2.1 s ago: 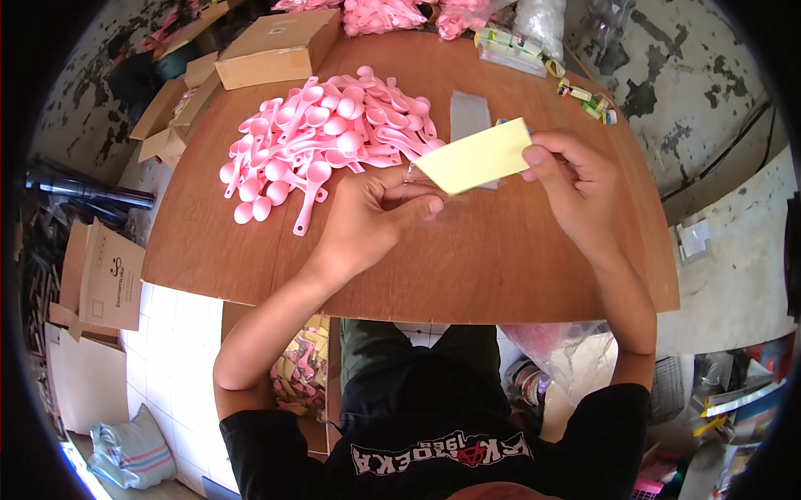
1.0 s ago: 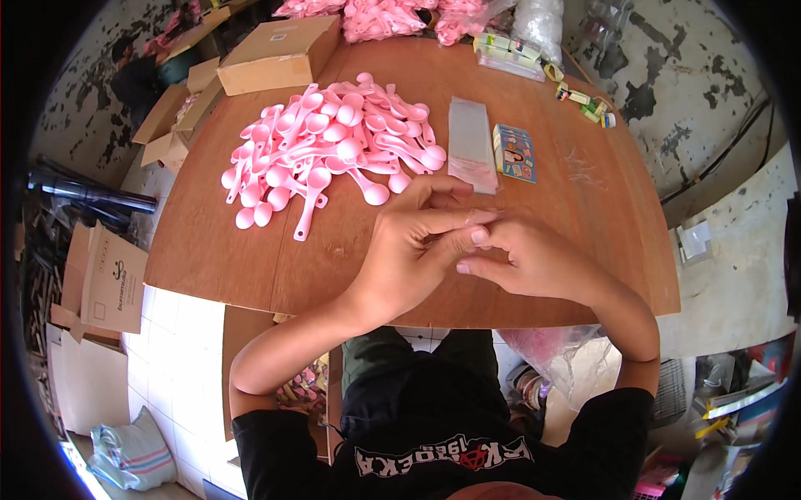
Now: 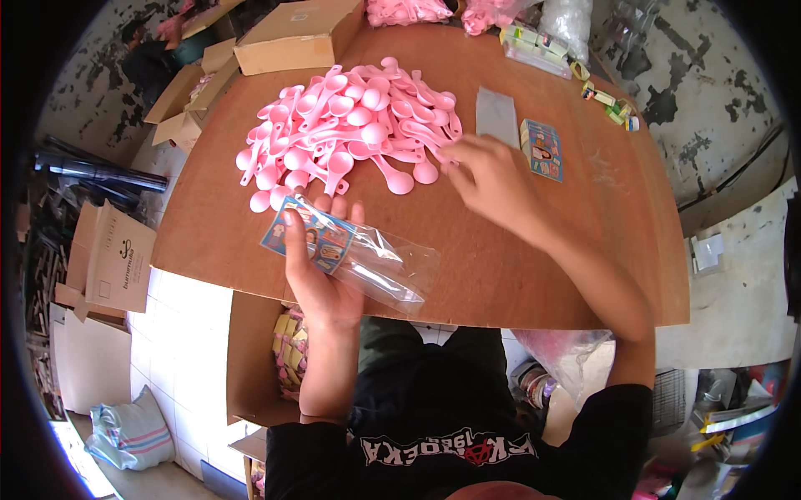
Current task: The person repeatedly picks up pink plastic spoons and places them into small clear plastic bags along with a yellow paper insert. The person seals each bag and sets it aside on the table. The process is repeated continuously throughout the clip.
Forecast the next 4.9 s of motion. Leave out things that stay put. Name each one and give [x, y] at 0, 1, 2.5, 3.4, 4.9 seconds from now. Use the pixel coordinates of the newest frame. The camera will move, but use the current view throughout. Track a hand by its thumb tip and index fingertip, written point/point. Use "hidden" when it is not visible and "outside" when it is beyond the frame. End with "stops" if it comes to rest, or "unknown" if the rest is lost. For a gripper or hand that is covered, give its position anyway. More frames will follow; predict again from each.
clear plastic bag: [357, 256] [378, 262] [427, 245] [507, 159] [532, 259]
yellow-backed printed card: [307, 234] [332, 241] [371, 215] [493, 180] [497, 301]
pink plastic spoon: hidden [507, 151] [459, 250] [510, 153] [532, 284]
left hand: [280, 216]/[307, 196] [314, 225]/[338, 204] [383, 197]/[392, 171] [459, 210]/[424, 158] [503, 256]/[524, 226]
right hand: [452, 170]/[446, 158] [524, 126]/[514, 119] [500, 271]/[472, 224] [547, 125]/[541, 124] [592, 189]/[586, 187]

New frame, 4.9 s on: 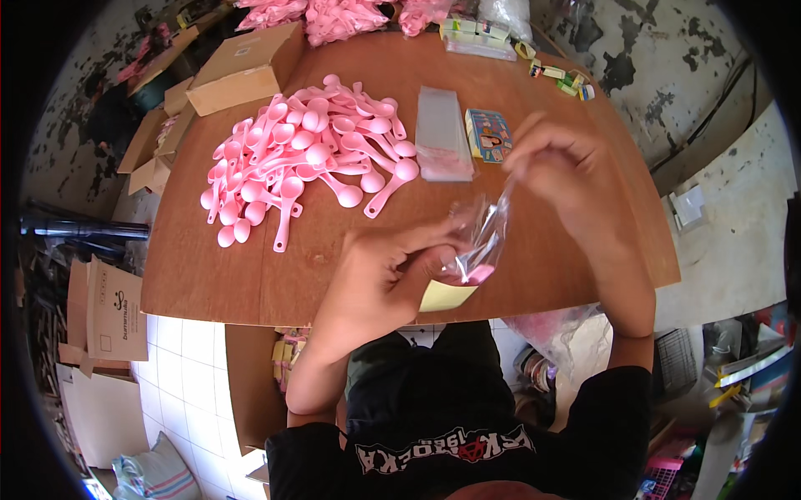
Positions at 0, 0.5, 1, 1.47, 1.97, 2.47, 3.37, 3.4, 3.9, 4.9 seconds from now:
clear plastic bag: [473, 247] [435, 210] [448, 183] [426, 204] [415, 241] [416, 247] hidden hidden hidden hidden
yellow-backed printed card: [446, 295] [424, 254] [454, 210] [430, 246] [417, 261] [412, 263] hidden hidden hidden hidden
pink plastic spoon: [479, 272] [446, 220] [470, 193] [443, 209] [432, 219] [427, 224] hidden hidden hidden hidden
clear plastic bag: hidden hidden hidden hidden hidden hidden [440, 135] [440, 134] [413, 188] [399, 237]
yellow-backed printed card: hidden hidden hidden hidden [479, 136] [479, 136] [479, 136] [479, 136] [479, 136] [436, 164]
left hand: [445, 250]/[461, 216] [407, 211]/[411, 174] [450, 230]/[393, 142] [429, 224]/[402, 170] [389, 224]/[392, 210] [377, 237]/[393, 221] [353, 402]/[352, 374] [369, 408]/[373, 380] [399, 210]/[405, 187] [392, 223]/[391, 197]
right hand: [525, 164]/[518, 164] [547, 118]/[552, 113] [479, 173]/[473, 164] [452, 203]/[440, 192] [445, 213]/[433, 205] [450, 227]/[437, 222] [446, 139]/[445, 137] [446, 140]/[446, 138] [439, 205]/[442, 200] [493, 150]/[491, 145]

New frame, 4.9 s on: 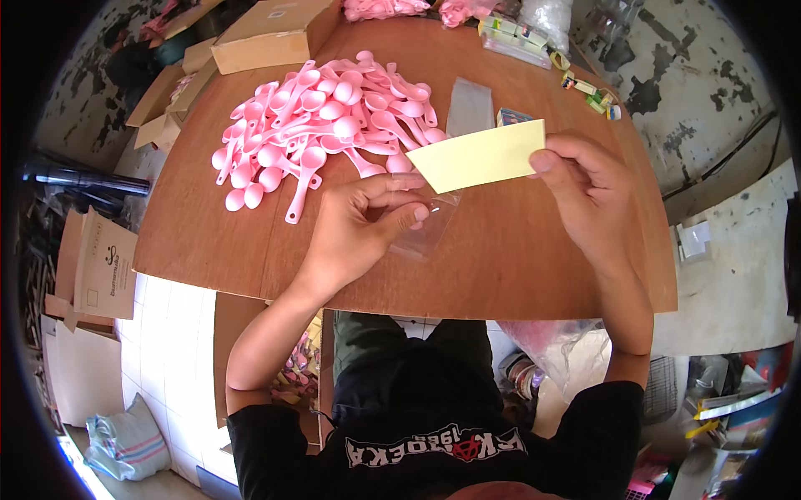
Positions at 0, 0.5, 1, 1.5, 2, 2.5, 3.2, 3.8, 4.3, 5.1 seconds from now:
clear plastic bag: [423, 225] [429, 218] [447, 227] [419, 243] [337, 270] [345, 237] [407, 251] [472, 190] [483, 259] [465, 227]
yellow-backed printed card: [479, 156] [438, 212] [433, 266] [397, 229] [311, 257] [315, 224] [377, 225] [469, 210] [467, 286] [451, 262]
pink plastic spoon: [421, 170] [421, 170] [421, 170] [421, 170] [405, 182] [437, 268] [416, 263] [475, 198] [476, 267] [455, 240]
left hand: [419, 209]/[420, 182] [437, 221]/[439, 194] [450, 232]/[459, 209] [357, 251]/[426, 223] [265, 230]/[300, 217] [265, 194]/[302, 184] [333, 184]/[374, 179] [451, 210]/[426, 150] [466, 230]/[475, 209] [435, 223]/[428, 179]
right hand: [538, 153]/[535, 147] [479, 193]/[475, 179] [456, 262]/[444, 239] [462, 244]/[449, 235] [415, 189]/[405, 183] [462, 288]/[464, 276] [456, 280]/[465, 285] [501, 198]/[496, 177] [505, 216]/[502, 199] [592, 156]/[594, 148]

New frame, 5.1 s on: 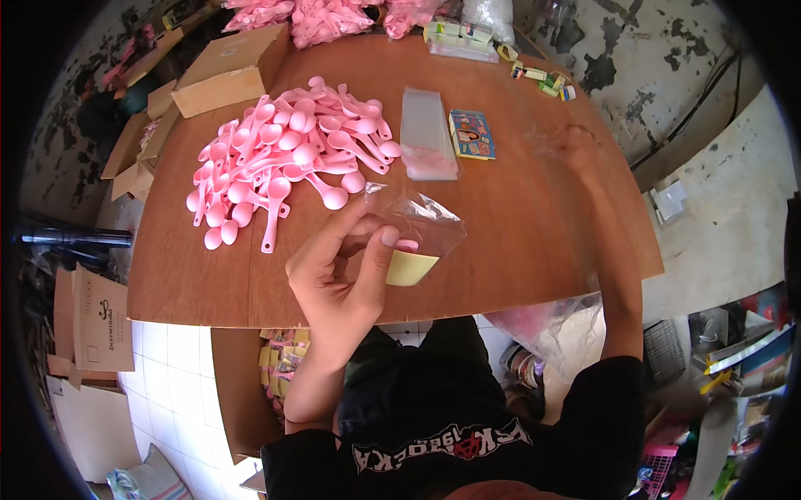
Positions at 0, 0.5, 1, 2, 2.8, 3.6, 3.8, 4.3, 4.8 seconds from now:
clear plastic bag: [416, 231] [413, 207] [397, 228] [390, 248] [356, 367] hidden hidden hidden hidden
yellow-backed printed card: [408, 266] [418, 228] [398, 244] [388, 253] [353, 369] hidden hidden hidden hidden
pink plastic spoon: [407, 245] [398, 229] [391, 215] [381, 219] hidden hidden hidden hidden hidden
clear plastic bag: hidden hidden hidden hidden hidden [422, 131] [422, 132] [419, 194] [377, 220]
left hand: [388, 233]/[374, 192] [395, 220]/[356, 166] [396, 231]/[378, 193] [350, 230]/[363, 217] [345, 366]/[352, 335] [394, 270]/[402, 252] [407, 189]/[418, 166] [406, 223]/[410, 200] [372, 207]/[365, 180]
right hand: [546, 139]/[547, 130] [423, 205]/[419, 192] [408, 205]/[400, 195] [419, 218]/[406, 217] [426, 242]/[417, 220] [431, 129]/[430, 129] [435, 128]/[433, 129] [453, 188]/[448, 183] [486, 155]/[481, 142]

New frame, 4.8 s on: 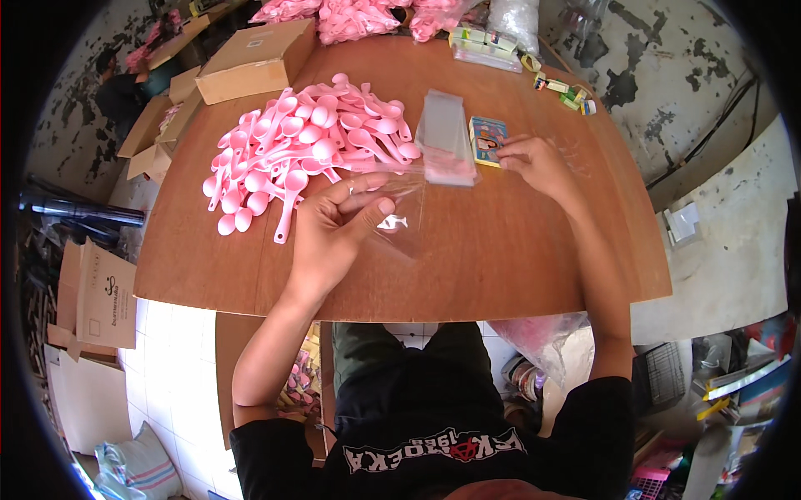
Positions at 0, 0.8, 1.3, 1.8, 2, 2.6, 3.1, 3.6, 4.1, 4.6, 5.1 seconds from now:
clear plastic bag: [393, 217] [401, 239] [418, 230] [431, 215] [404, 224] [288, 275] [318, 265] [328, 250] [349, 236] [427, 218] [441, 181]
yellow-backed printed card: [489, 140] [435, 190] [412, 262] [389, 237] [362, 222] [262, 268] [289, 255] [300, 244] [332, 233] [393, 218] [434, 201]
pink plastic spoon: hidden hidden hidden hidden hidden hidden [350, 164] [391, 191] [409, 248] [430, 213] [442, 193]
left hand: [390, 205]/[384, 178] [407, 233]/[408, 213] [420, 254]/[422, 216] [435, 279]/[420, 225] [349, 277]/[395, 233] [251, 256]/[262, 231] [293, 242]/[296, 216] [294, 225]/[308, 208] [304, 209]/[338, 198] [350, 216]/[390, 202] [405, 219]/[382, 177]
right hand: [504, 164]/[500, 151] [478, 177]/[476, 166] [443, 252]/[433, 234] [446, 240]/[423, 233] [432, 240]/[402, 228] [370, 172]/[367, 164] [358, 171]/[365, 162] [416, 184]/[413, 178] [465, 274]/[454, 266] [485, 225]/[484, 217] [469, 171]/[456, 155]

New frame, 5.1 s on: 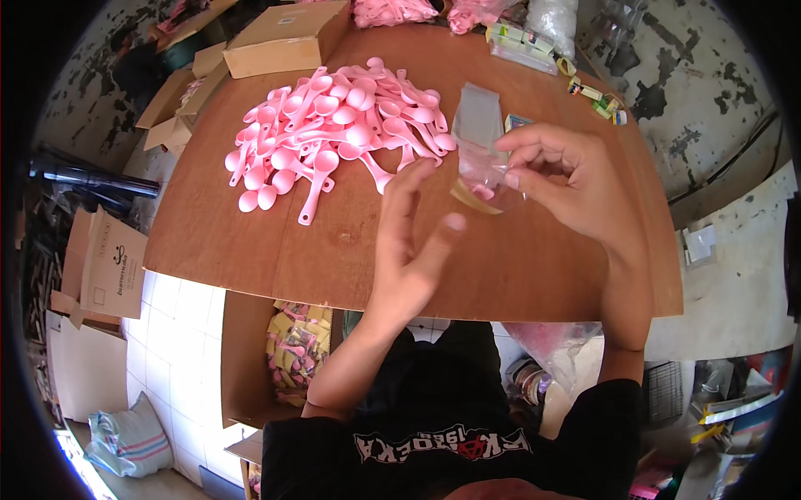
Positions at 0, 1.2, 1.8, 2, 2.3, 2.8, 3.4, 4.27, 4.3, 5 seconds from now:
clear plastic bag: [483, 177] [467, 228] [462, 263] [469, 263] [479, 246] [454, 243] [467, 213] [466, 234] [466, 234] [449, 254]
yellow-backed printed card: [474, 197] hidden [446, 328] [450, 330] [449, 320] [448, 302] [463, 247] [463, 274] [464, 275] [449, 279]
pink plastic spoon: [483, 190] hidden hidden hidden hidden hidden hidden [465, 238] [465, 237] [447, 230]
left hand: [442, 212]/[421, 167] [459, 254]/[463, 214] [447, 262]/[470, 223] [459, 262]/[476, 224] [467, 267]/[478, 233] [441, 247]/[438, 208] [458, 218]/[453, 205] [458, 247]/[461, 214] [454, 243]/[459, 215] [419, 227]/[431, 209]
right hand: [513, 171]/[501, 152] [495, 217]/[496, 201] [527, 210]/[528, 202] [496, 245]/[503, 228] [502, 236]/[499, 223] [635, 166]/[621, 160] [498, 216]/[494, 180] [485, 242]/[477, 230] [484, 240]/[477, 228] [468, 232]/[462, 214]

